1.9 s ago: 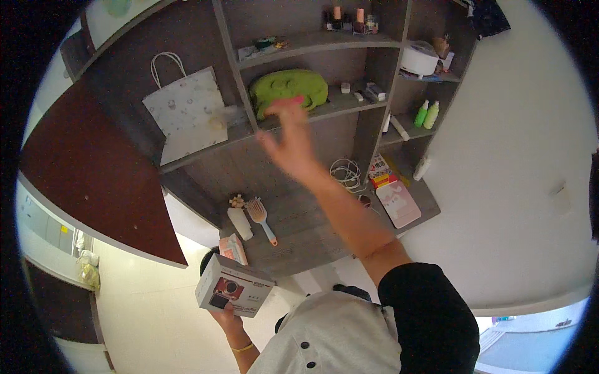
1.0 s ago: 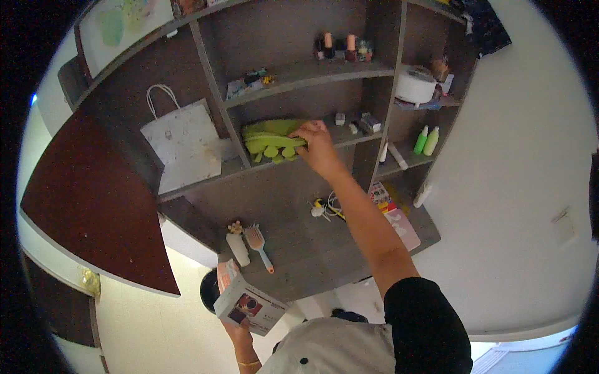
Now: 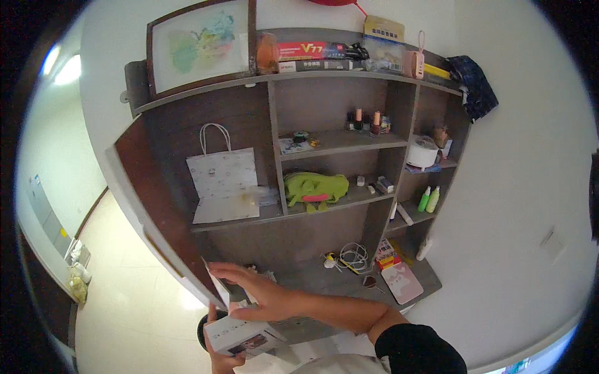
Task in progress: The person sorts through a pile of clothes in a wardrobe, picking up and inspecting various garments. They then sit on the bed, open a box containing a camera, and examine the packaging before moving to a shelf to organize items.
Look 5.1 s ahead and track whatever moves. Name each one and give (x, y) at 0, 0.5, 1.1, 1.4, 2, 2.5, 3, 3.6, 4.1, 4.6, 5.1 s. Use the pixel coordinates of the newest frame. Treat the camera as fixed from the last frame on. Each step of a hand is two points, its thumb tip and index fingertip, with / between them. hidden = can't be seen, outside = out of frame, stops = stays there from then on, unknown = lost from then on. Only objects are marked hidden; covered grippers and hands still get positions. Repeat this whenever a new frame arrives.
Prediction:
white digital camera box: (243, 337) (275, 327) (297, 306) (304, 312) (338, 309) (346, 312) (346, 333) outside outside outside outside
small cabinet door with wooden handle: (161, 208) (190, 194) (206, 164) (199, 180) stops
left hand: (245, 354)/(209, 308) (267, 342)/(247, 289) (296, 319)/(273, 277) (304, 322)/(277, 286) (341, 321)/(314, 288) (351, 324)/(324, 292) (351, 343)/(324, 320) outside outside outside outside
right hand: (234, 315)/(213, 273) (249, 294)/(227, 263) (289, 260)/(283, 227) (359, 214)/(368, 192) (413, 161)/(423, 142) (416, 162)/(425, 146) (360, 308)/(361, 294) (353, 348)/(348, 336) outside outside outside

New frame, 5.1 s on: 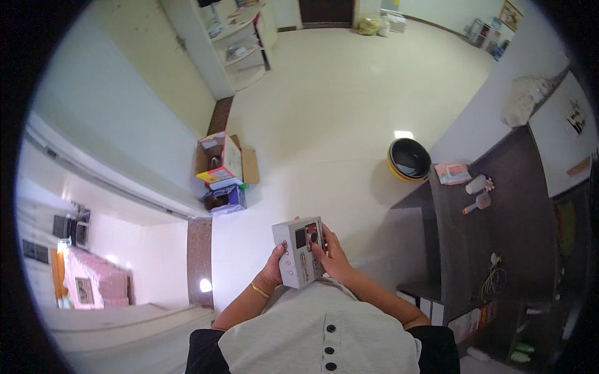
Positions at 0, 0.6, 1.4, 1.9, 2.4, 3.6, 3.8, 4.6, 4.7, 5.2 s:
white digital camera box: (299, 251) (280, 279) (184, 292) (142, 265) (120, 257) (86, 255) (86, 260) (80, 281) (80, 281) (72, 278)
left hand: (279, 245)/(300, 230) (269, 285)/(268, 253) (169, 301)/(178, 278) (134, 273)/(141, 263) (114, 265)/(124, 259) (84, 264)/(91, 259) (84, 265)/(91, 264) (80, 288)/(82, 284) (80, 288)/(82, 285) (80, 288)/(83, 289)
right hand: (310, 248)/(320, 224) (278, 287)/(287, 243) (183, 297)/(177, 264) (144, 268)/(135, 246) (119, 258)/(112, 244) (81, 251)/(82, 248) (84, 259)/(82, 255) (76, 277)/(81, 280) (76, 277)/(81, 281) (74, 277)/(71, 274)

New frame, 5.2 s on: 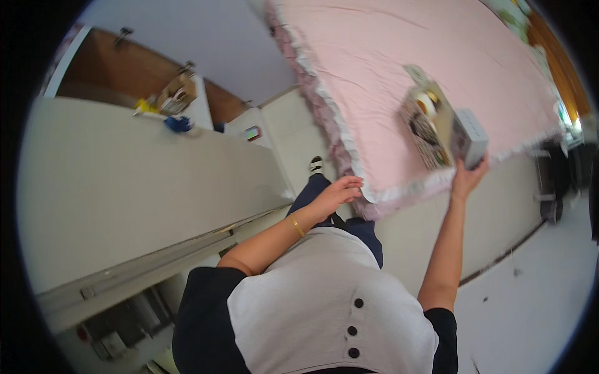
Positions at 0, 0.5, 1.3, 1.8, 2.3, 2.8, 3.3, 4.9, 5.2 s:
white digital camera box: (469, 137) (441, 120) hidden hidden hidden hidden hidden (437, 112) (437, 112)
tall wardrobe door with blue cloth on handle: (140, 187) (140, 187) (140, 187) (140, 187) (134, 192) (153, 170) (242, 197) (280, 171) (280, 171)
left hand: (356, 189)/(361, 180) (309, 109)/(315, 105) (224, 88)/(224, 83) (184, 99)/(177, 94) (173, 103)/(159, 107) (214, 91)/(202, 90) (282, 135)/(272, 134) unknown
right hand: (457, 155)/(481, 149) (456, 151)/(466, 136) (280, 82)/(273, 75) (191, 112)/(186, 114) (186, 127)/(179, 133) (218, 106)/(217, 118) (282, 97)/(284, 112) (322, 77)/(322, 84) (319, 79)/(319, 85)

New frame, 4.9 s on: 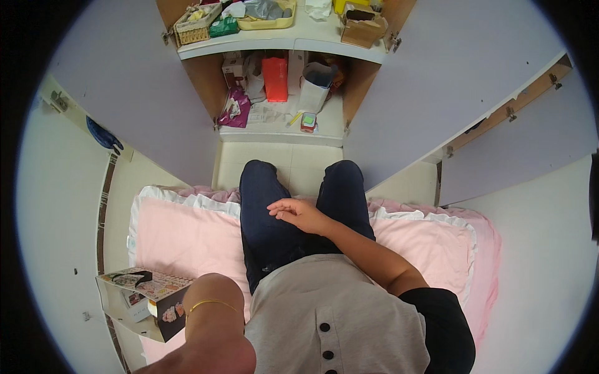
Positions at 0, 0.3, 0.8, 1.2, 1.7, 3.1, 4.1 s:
clear pouch with red trim: (308, 122) (308, 122) (308, 122) (308, 122) (308, 122) (295, 149) (305, 141)
right hand: (279, 215)/(270, 209) (284, 211)/(275, 206) (285, 191)/(278, 186) (305, 152)/(301, 153) (318, 131)/(320, 138) (298, 130)/(301, 129) (309, 137)/(308, 138)

